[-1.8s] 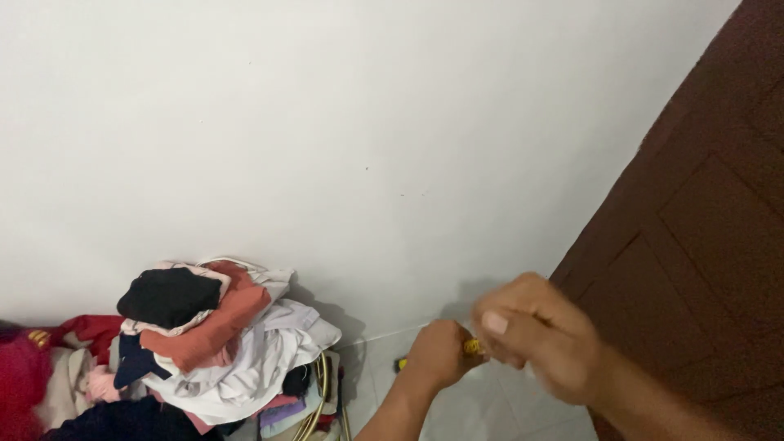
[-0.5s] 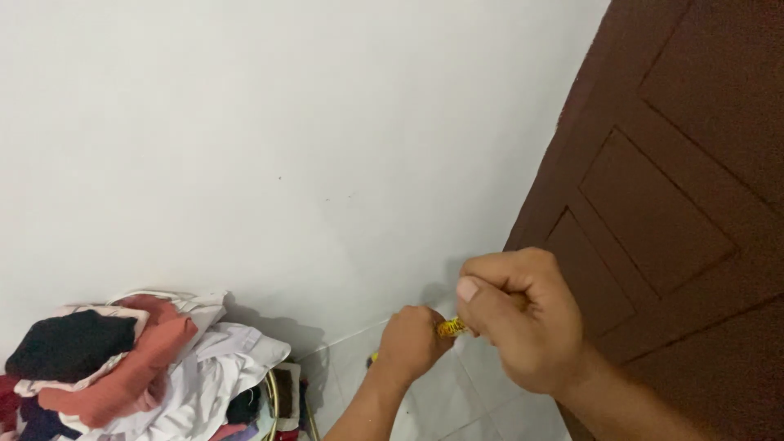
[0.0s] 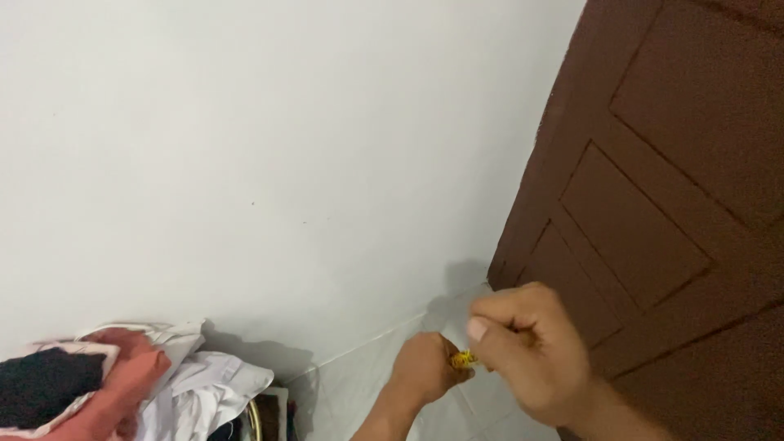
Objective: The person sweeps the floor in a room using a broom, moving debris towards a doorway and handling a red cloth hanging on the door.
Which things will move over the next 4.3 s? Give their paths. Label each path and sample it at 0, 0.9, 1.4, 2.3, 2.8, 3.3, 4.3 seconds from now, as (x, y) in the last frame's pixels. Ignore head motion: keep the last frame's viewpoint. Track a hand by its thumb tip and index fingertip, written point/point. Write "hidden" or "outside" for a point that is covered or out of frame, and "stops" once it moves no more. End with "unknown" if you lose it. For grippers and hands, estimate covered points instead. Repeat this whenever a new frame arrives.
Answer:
broom with yellow patterned handle: (461, 360) (471, 243) (547, 225) (562, 218) (497, 260) (426, 293) outside
left hand: (467, 378)/(452, 372) (477, 261)/(465, 258) (542, 262)/(518, 258) (555, 243)/(547, 233) (535, 287)/(533, 285) (448, 346)/(451, 340) outside/(338, 437)
right hand: (477, 329)/(518, 361) (498, 212)/(503, 216) (631, 155)/(656, 175) (625, 180)/(650, 200) (523, 230)/(547, 253) (393, 262)/(416, 296) outside

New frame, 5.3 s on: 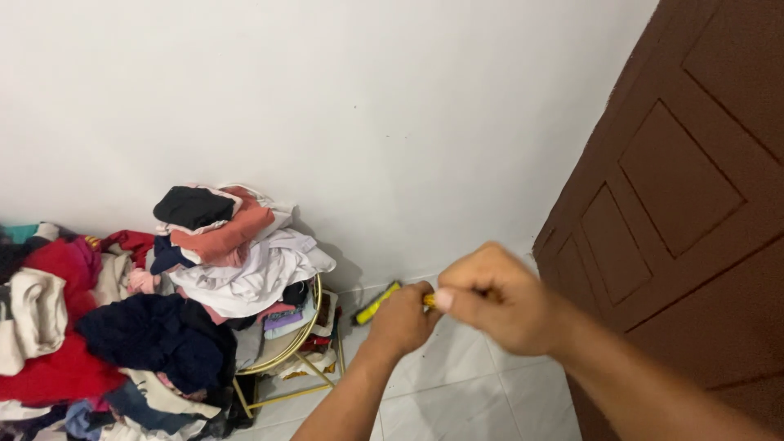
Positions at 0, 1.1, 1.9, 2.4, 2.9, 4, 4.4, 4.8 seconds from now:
broom with yellow patterned handle: (426, 300) (430, 312) (458, 314) (494, 276) (476, 301) (501, 286) (579, 288) (517, 259)
left hand: (443, 308)/(430, 302) (453, 337)/(430, 333) (471, 334)/(456, 328) (507, 303)/(485, 299) (483, 326)/(477, 314) (503, 307)/(495, 285) (578, 321)/(555, 309) (513, 282)/(506, 269)
right hand: (441, 296)/(494, 304) (448, 229)/(483, 270) (467, 270)/(493, 301) (524, 205)/(557, 241) (499, 291)/(530, 310) (525, 284)/(551, 305) (629, 221)/(660, 260) (540, 254)/(564, 272)

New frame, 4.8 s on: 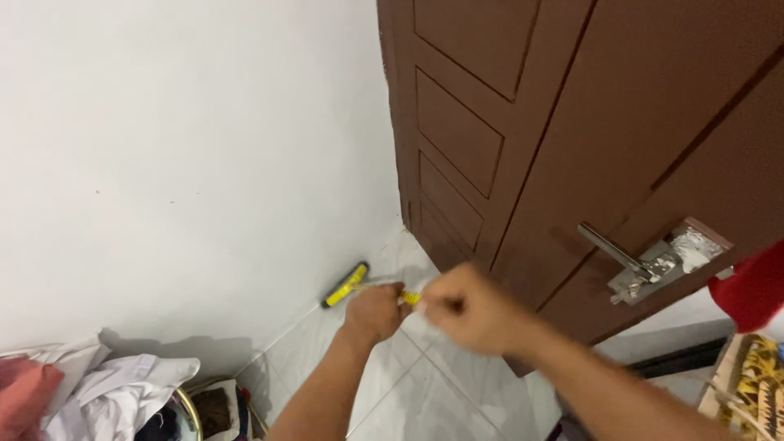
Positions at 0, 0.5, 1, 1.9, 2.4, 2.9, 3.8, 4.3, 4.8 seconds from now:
broom with yellow patterned handle: (405, 296) (486, 315) (442, 265) (511, 328) (646, 403) outside outside (527, 419) outside
brown paneled door: (551, 129) (551, 129) (551, 129) (551, 129) (551, 129) (706, 8) (641, 44) (446, 110) (337, 245)
large red cloth: (751, 292) (751, 292) (751, 292) (751, 292) (751, 292) outside outside (636, 12) (136, 71)
left hand: (415, 307)/(403, 293) (502, 336)/(474, 323) (451, 277)/(432, 265) (478, 339)/(507, 324) (582, 372)/(601, 376) (693, 255)/(708, 234) (612, 271)/(640, 237) (381, 299)/(395, 266) (211, 219)/(209, 181)
right hand: (421, 309)/(451, 319) (488, 246)/(524, 282) (472, 253)/(498, 273) (520, 295)/(565, 321) (688, 300)/(724, 356) outside outside (521, 168)/(576, 214) (241, 198)/(272, 259)

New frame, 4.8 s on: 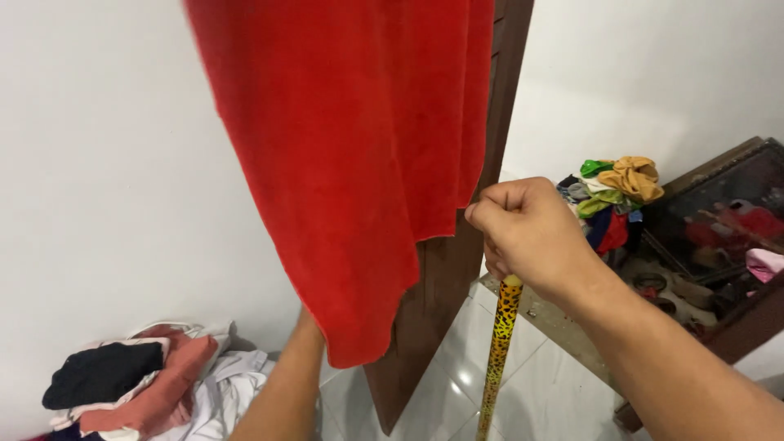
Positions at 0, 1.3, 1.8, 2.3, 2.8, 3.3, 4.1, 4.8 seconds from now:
broom with yellow patterned handle: (495, 367) (455, 426) outside outside outside outside outside outside
brown paneled door: (435, 276) (403, 253) stops
large red cloth: (355, 141) (325, 196) stops
left hand: (365, 244)/(361, 217) (432, 438)/(437, 391) outside outside outside outside outside outside
right hand: (469, 209)/(500, 241) (448, 280)/(462, 304) (646, 388)/(651, 427) outside outside outside outside outside

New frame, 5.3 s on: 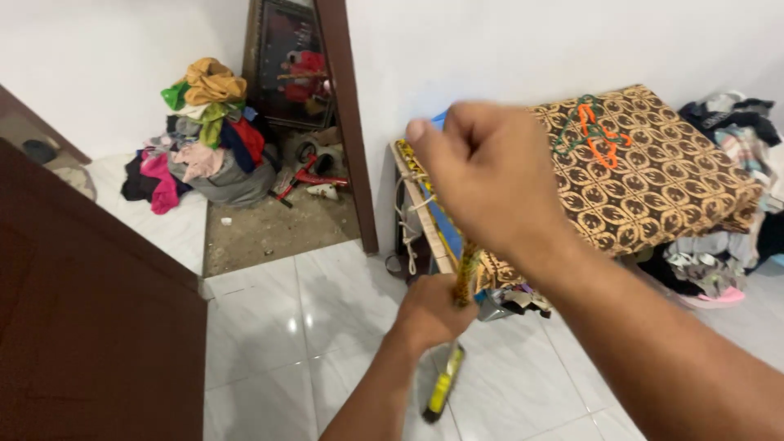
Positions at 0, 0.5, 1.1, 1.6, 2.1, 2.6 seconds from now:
broom with yellow patterned handle: (462, 292) (395, 308) (365, 264) (324, 201) (310, 141) (310, 362)
left hand: (472, 309)/(462, 307) (405, 320)/(398, 319) (389, 292)/(379, 274) (345, 229)/(338, 231) (328, 163)/(324, 175) (334, 384)/(330, 412)
right hand: (416, 139)/(459, 185) (358, 262)/(418, 267) (287, 113)/(317, 141) (272, 128)/(322, 134) (258, 55)/(299, 71) (243, 301)/(258, 305)

